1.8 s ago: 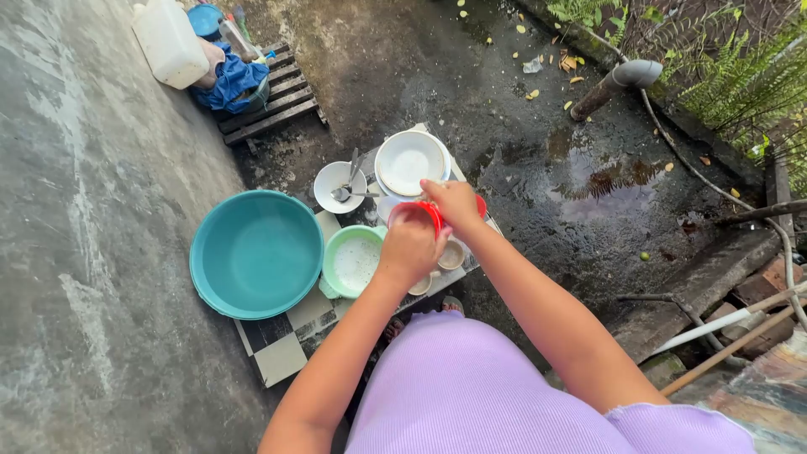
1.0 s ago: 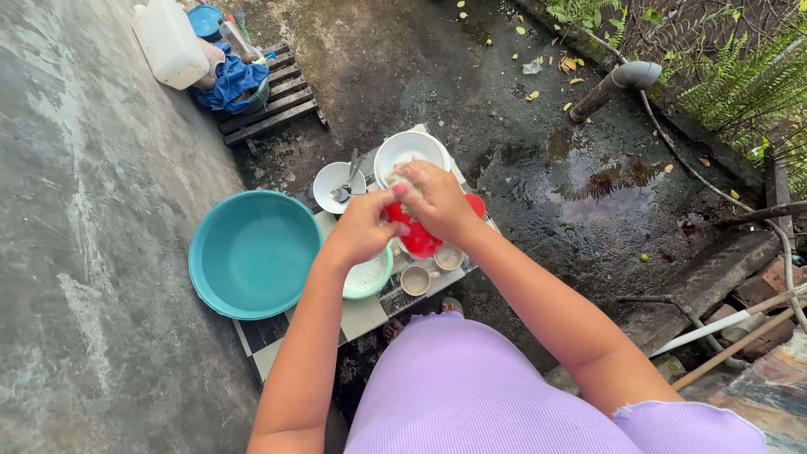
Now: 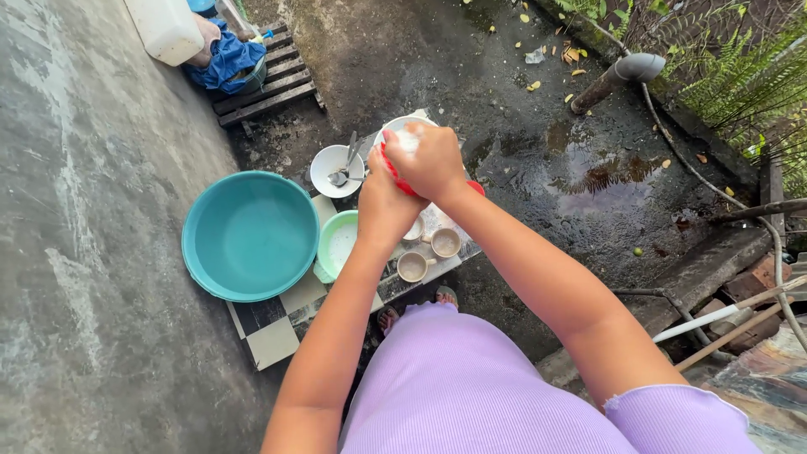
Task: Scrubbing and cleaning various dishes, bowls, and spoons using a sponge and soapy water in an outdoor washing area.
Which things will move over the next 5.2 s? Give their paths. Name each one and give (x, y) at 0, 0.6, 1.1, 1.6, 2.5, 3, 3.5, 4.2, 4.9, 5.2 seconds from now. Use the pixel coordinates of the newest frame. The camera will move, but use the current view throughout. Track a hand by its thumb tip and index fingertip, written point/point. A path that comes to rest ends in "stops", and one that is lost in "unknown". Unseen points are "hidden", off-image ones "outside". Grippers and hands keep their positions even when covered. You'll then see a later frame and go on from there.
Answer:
short red cup with white inside: (397, 175) (408, 183) (404, 201) (409, 221) stops
tall red plastic bottle: (475, 188) (475, 188) (475, 188) (466, 174) (392, 185) (293, 205) (307, 166) (330, 176) (351, 179) (360, 197)
soapy greenish sponge: (406, 141) (421, 148) (426, 160) (473, 208) (410, 235) (379, 248) (367, 245) (397, 203) (381, 215) (375, 219)
left hand: (435, 187)/(388, 149) (433, 205)/(399, 171) (384, 172)/(419, 178) (421, 239)/(410, 228) (370, 200)/(398, 199) (287, 224)/(307, 216) (325, 194)/(323, 193) (328, 192)/(338, 189) (345, 185)/(365, 184) (348, 208)/(372, 199)
right hand: (386, 136)/(403, 142) (403, 143)/(414, 155) (430, 137)/(420, 148) (467, 207)/(470, 193) (410, 225)/(404, 217) (370, 225)/(374, 229) (368, 262)/(363, 256) (398, 210)/(403, 196) (379, 223)/(367, 212) (378, 186)/(372, 181)

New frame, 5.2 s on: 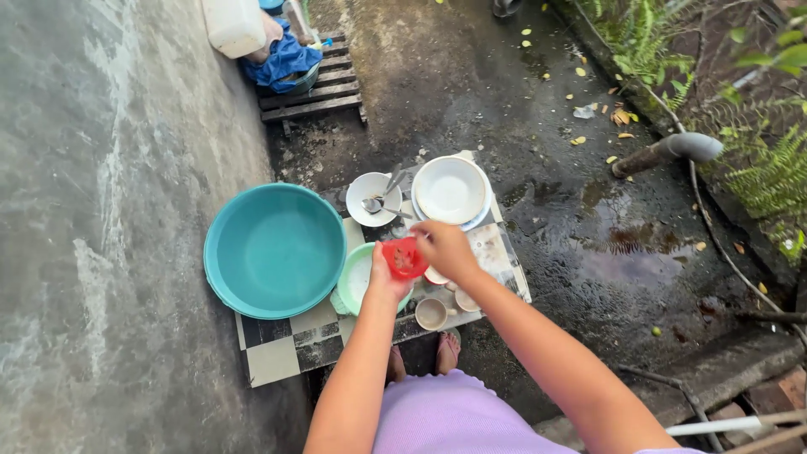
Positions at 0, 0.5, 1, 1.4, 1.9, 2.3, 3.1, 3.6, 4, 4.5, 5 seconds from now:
tall red plastic bottle: (403, 257) (386, 249) (381, 250) (395, 254) (404, 252) (392, 249) (400, 254) (398, 254) (396, 251) (406, 256) (400, 243)
soapy greenish sponge: (402, 259) (383, 248) (376, 249) hidden hidden hidden hidden hidden hidden hidden hidden
metal spoon: (390, 209) (387, 198) (393, 190) (413, 263) hidden hidden hidden hidden hidden hidden hidden
left hand: (377, 242)/(403, 237) (358, 238)/(380, 232) (352, 240)/(373, 232) (363, 237)/(388, 233) (379, 237)/(406, 233) (365, 233)/(387, 221) (378, 245)/(392, 232) (377, 237)/(396, 232) (372, 242)/(391, 229) (391, 249)/(404, 239) (357, 221)/(385, 217)
right hand: (419, 237)/(413, 229) (397, 210)/(403, 199) (414, 203)/(414, 199) (443, 293)/(427, 269) (423, 278)/(422, 281) (435, 283)/(429, 271) (434, 286)/(434, 277) (440, 283)/(440, 284) (433, 283)/(426, 285) (431, 284)/(436, 285) (452, 277)/(440, 259)

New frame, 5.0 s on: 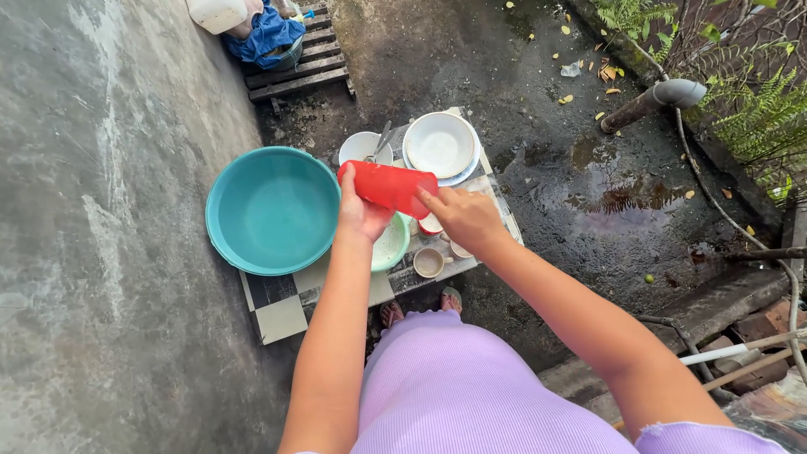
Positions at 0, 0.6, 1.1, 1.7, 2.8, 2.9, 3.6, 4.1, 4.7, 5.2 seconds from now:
tall red plastic bottle: (388, 187) (399, 191) (397, 196) (406, 183) (388, 192) (381, 194) (378, 184) (375, 173) (373, 184) (372, 182)
left hand: (347, 167)/(373, 164) (368, 186)/(379, 163) (364, 170)/(379, 168) (359, 173)/(378, 165) (358, 166)/(375, 166) (352, 172)/(365, 163) (341, 161)/(369, 158) (332, 171)/(366, 155) (344, 168)/(364, 148) (344, 162)/(366, 159)
right hand: (439, 211)/(426, 195) (422, 219)/(418, 216) (430, 228)/(431, 225) (431, 210)/(421, 202) (423, 220)/(424, 218) (413, 220)/(412, 219) (412, 226)/(415, 225) (409, 215)/(403, 204) (409, 232)/(404, 241) (409, 230)/(407, 225)

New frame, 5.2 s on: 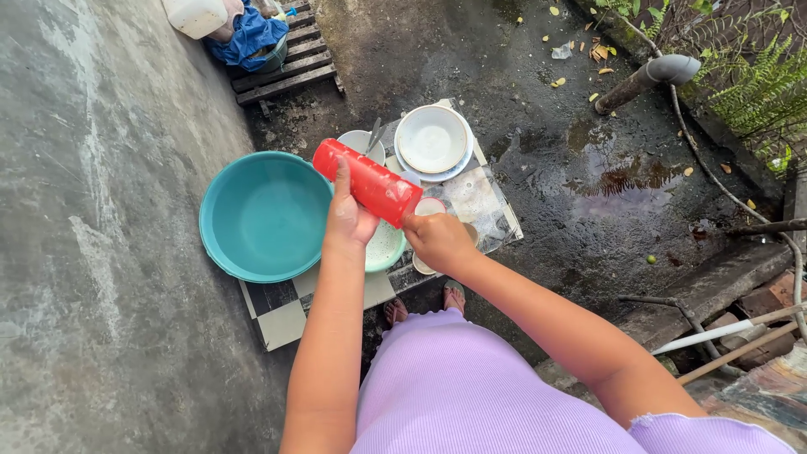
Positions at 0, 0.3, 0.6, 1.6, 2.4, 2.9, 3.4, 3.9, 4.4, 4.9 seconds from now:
tall red plastic bottle: (367, 183) (357, 188) (367, 172) (351, 192) (333, 204) (316, 200) (322, 201) (345, 181) (349, 170) (365, 188)
soapy greenish sponge: hidden hidden hidden hidden (364, 205) (345, 198) (340, 200) (355, 200) (373, 200) (395, 199)
metal spoon: hidden hidden hidden hidden (388, 202) (390, 156) (373, 162) stops
left hand: (337, 164)/(360, 160) (330, 182)/(349, 163) (337, 178)/(357, 172) (326, 181)/(348, 172) (306, 198)/(335, 187) (289, 196)/(314, 185) (292, 196)/(318, 186) (343, 175)/(334, 168) (361, 162)/(338, 152) (341, 170)/(373, 168)
right hand: (406, 230)/(404, 225) (400, 225)/(397, 235) (409, 212)/(403, 200) (395, 234)/(390, 219) (416, 220)/(401, 204) (419, 169)/(410, 162) (383, 171)/(382, 160) (397, 193)/(390, 185) (393, 200)/(388, 181) (398, 198)/(397, 191)

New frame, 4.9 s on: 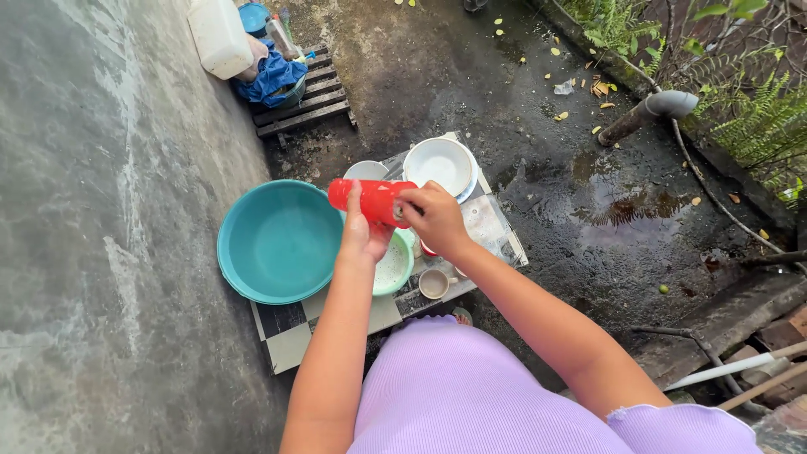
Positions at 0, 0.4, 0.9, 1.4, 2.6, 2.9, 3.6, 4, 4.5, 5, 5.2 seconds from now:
tall red plastic bottle: (373, 201) (380, 202) (379, 201) (388, 197) (381, 202) (385, 206) (397, 212) (401, 209) (416, 235) (404, 224) (414, 229)
soapy greenish sponge: (401, 211) hidden hidden hidden (434, 185) (435, 182) (445, 196) (449, 221) (448, 185) (421, 171) (424, 179)
left hand: (351, 183)/(381, 183) (363, 183)/(385, 190) (363, 187)/(383, 196) (370, 184)/(399, 189) (388, 209)/(394, 195) (371, 197)/(379, 193) (383, 198)/(402, 202) (399, 217)/(395, 197) (378, 227)/(420, 229) (414, 245)/(397, 213) (422, 244)/(415, 223)
right hand: (404, 210)/(403, 203) (407, 252)/(400, 231) (372, 214)/(377, 215) (388, 196)/(396, 221) (413, 178)/(412, 193) (416, 179)/(416, 190) (428, 186)/(428, 203) (429, 184)/(415, 198) (428, 180)/(430, 190) (425, 169)/(417, 165) (422, 157)/(423, 179)

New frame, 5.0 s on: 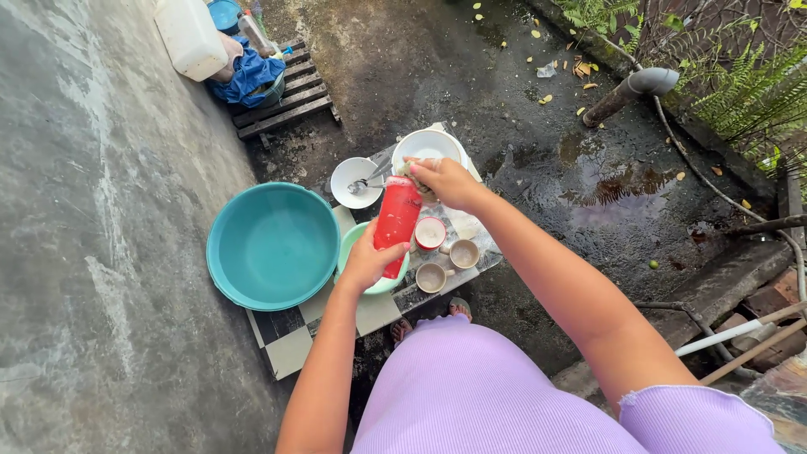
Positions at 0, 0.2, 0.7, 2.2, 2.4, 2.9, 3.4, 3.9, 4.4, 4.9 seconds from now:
tall red plastic bottle: (396, 226) (407, 230) (418, 222) (392, 216) (396, 222) (380, 251) (369, 222) (378, 232) (410, 223) (407, 217)
soapy greenish sponge: (410, 170) (413, 178) (430, 148) hidden hidden hidden (393, 241) (397, 225) (415, 198) (403, 201)
left hand: (408, 246)/(388, 214) (415, 246)/(408, 223) (427, 239)/(422, 215) (392, 218)/(413, 219) (384, 227)/(407, 230) (356, 268)/(369, 260) (358, 240)/(360, 232) (373, 244)/(373, 234) (408, 245)/(410, 229) (403, 238)/(404, 225)
right hand: (414, 168)/(405, 164) (410, 156)/(412, 177) (419, 138)/(423, 166) (416, 184)/(407, 197) (421, 199)/(414, 211) (389, 250)/(388, 257) (385, 257)/(380, 249) (394, 215)/(389, 214) (394, 210)/(394, 204) (390, 208)/(385, 202)

